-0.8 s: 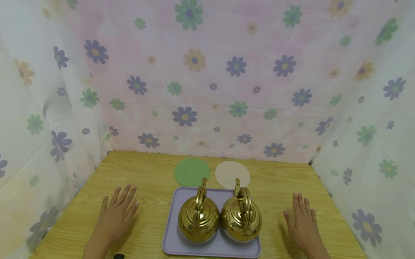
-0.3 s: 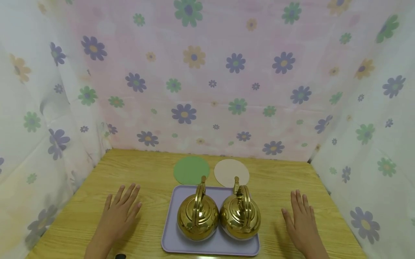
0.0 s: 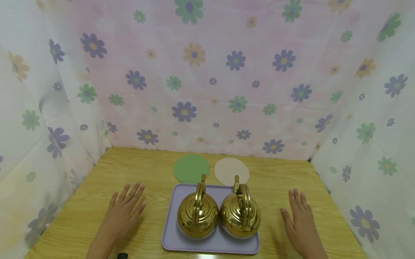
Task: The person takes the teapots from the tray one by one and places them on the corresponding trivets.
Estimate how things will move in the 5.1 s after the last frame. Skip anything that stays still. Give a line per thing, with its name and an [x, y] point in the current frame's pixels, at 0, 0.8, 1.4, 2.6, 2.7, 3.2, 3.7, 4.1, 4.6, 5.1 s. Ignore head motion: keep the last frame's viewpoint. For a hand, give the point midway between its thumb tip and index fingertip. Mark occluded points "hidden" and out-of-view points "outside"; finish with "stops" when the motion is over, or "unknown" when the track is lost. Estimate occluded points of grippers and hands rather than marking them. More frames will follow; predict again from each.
left hand: [141, 195] [150, 200] [158, 201] [168, 207] stops
right hand: [281, 199] [263, 200] [251, 199] [241, 199] [240, 199] [241, 199] [241, 199] [242, 198] [242, 197] [241, 194]

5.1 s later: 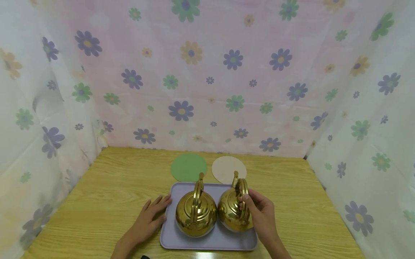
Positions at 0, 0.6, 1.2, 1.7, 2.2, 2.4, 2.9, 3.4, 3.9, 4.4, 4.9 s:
gold teapot: [236, 209] [235, 202] [234, 195] [233, 193] [232, 187] [233, 186] [232, 183] [231, 181] [232, 179] stops
right hand: [238, 192] [237, 184] [236, 179] [235, 176] [234, 170] [235, 169] [234, 166] [233, 164] [233, 162] [233, 160] [233, 159]

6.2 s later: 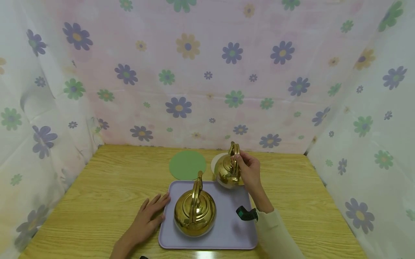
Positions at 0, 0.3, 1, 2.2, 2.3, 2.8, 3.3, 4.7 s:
right hand: [231, 152] [231, 151] [231, 149] [230, 144] [230, 144] [230, 145] [230, 146] [235, 166]

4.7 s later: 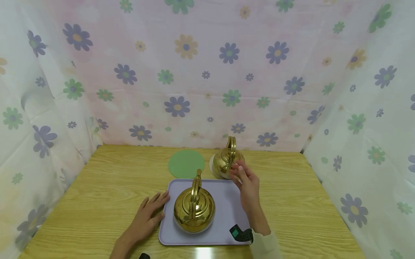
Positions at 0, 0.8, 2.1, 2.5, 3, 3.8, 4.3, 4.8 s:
right hand: [234, 164] [219, 179] [202, 189] [196, 194] [190, 194] [187, 194] stops

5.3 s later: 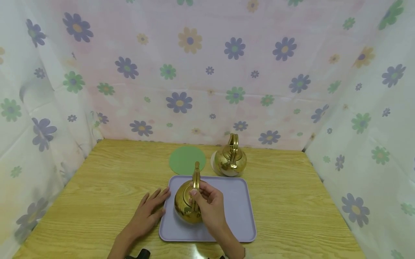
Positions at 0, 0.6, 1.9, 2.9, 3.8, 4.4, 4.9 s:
gold teapot: [193, 201] [192, 198] [191, 185] [191, 180] [191, 178] [190, 176] [189, 174]
right hand: [187, 187] [186, 184] [187, 171] [187, 167] [186, 164] [184, 161] [184, 160]

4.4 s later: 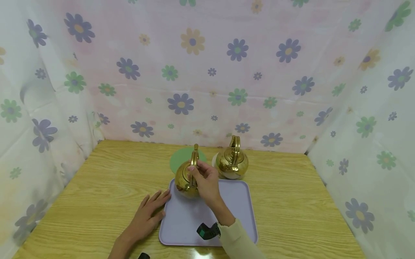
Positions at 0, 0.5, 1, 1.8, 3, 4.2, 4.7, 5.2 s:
gold teapot: [191, 178] [190, 177] [189, 176] [189, 174] [188, 171] [188, 167] [188, 164] [187, 161]
right hand: [185, 164] [185, 162] [185, 161] [184, 158] [183, 154] [183, 147] [182, 144] [181, 142]

